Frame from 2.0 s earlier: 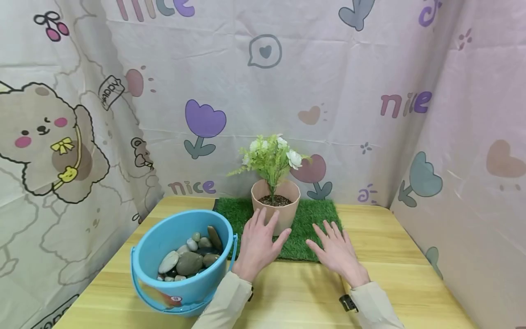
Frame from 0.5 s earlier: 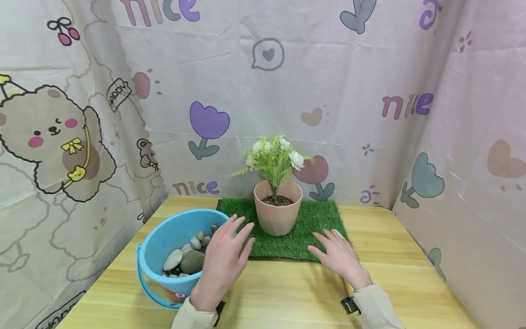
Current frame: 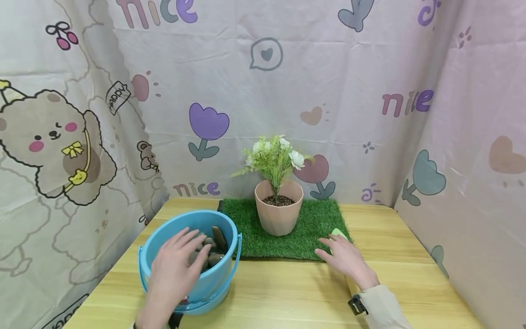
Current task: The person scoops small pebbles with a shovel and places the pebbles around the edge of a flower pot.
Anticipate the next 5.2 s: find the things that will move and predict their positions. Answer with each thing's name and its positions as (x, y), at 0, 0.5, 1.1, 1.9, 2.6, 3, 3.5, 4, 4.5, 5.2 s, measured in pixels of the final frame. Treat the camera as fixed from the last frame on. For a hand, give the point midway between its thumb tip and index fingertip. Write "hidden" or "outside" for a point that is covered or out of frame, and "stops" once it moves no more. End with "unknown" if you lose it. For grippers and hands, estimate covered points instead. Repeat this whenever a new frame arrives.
blue plastic bucket: (194, 260) (194, 260) (194, 260) (191, 260) (206, 260) (227, 262) (252, 263) (267, 264) (279, 264) (278, 264)
green toy shovel with yellow handle: (343, 245) (343, 245) (343, 245) (343, 245) (343, 245) (343, 245) (341, 259) (342, 258) (341, 250) (321, 224)
left hand: (202, 246) (168, 233) (164, 232) (153, 233) (166, 238) (188, 239) (212, 237) (226, 237) (236, 236) (240, 231)
right hand: (314, 247) (316, 251) (319, 253) (329, 255) (339, 268) (338, 275) (343, 278) (342, 268) (346, 259) (326, 233)

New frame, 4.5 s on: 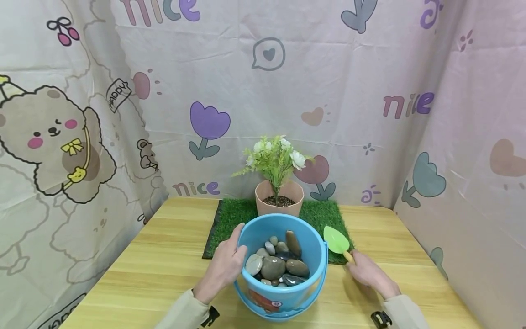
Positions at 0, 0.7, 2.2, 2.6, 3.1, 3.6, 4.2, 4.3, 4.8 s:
green toy shovel with yellow handle: (344, 251) (326, 225) (294, 246) (290, 245) (291, 248) (291, 250) (294, 258) stops
right hand: (346, 260) (327, 234) (305, 256) (299, 254) (298, 254) (298, 254) (302, 261) stops

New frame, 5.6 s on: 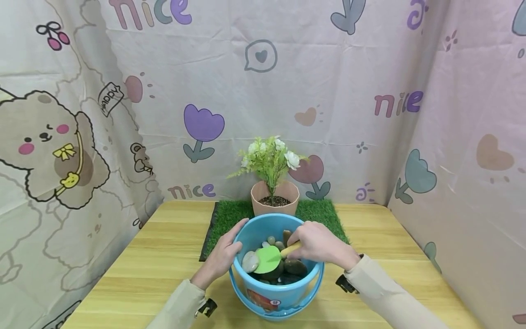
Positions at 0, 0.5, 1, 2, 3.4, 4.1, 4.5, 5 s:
green toy shovel with yellow handle: (278, 255) (282, 241) (282, 239) (290, 235) (297, 227) (293, 210) (293, 200) (290, 199)
light gray oval pebble: (251, 261) (252, 241) (252, 239) (260, 234) (270, 224) (268, 204) (269, 197) (267, 197)
right hand: (284, 259) (289, 245) (289, 244) (296, 239) (304, 230) (297, 213) (295, 204) (293, 205)

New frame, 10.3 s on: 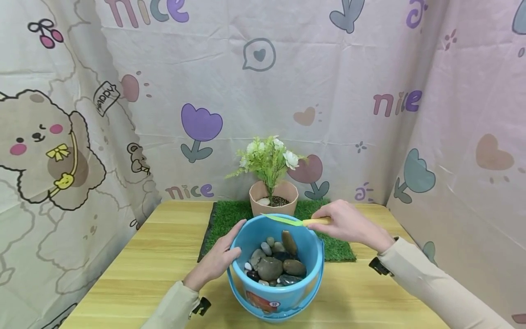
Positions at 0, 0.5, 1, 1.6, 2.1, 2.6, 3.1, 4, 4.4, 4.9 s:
green toy shovel with yellow handle: (298, 223) (297, 234) (297, 242) (302, 247) (300, 251) (297, 248) (293, 242) (289, 236) stops
long brown pebble: (289, 242) (289, 242) (289, 242) (289, 242) (287, 239) (279, 238) (275, 238) (265, 231) (264, 228) (264, 226)
right hand: (304, 230) (306, 240) (305, 246) (308, 248) (302, 246) (303, 249) (301, 249) (298, 239) stops

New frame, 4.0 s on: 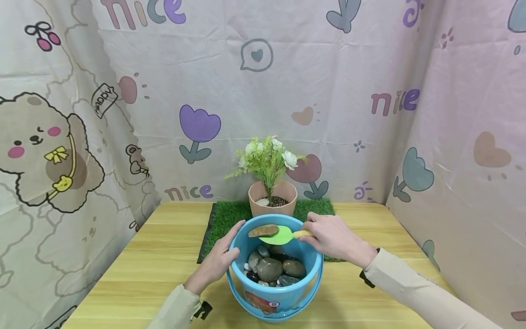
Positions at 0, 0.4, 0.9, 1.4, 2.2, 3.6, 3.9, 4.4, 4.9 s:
green toy shovel with yellow handle: (288, 236) (289, 234) (291, 233) (297, 226) (304, 207) (299, 195) stops
long brown pebble: (264, 231) (263, 228) (263, 227) (269, 219) (282, 199) hidden hidden hidden hidden
right hand: (297, 239) (296, 238) (298, 238) (304, 232) (313, 216) (304, 203) (305, 203) (304, 204) (300, 204)

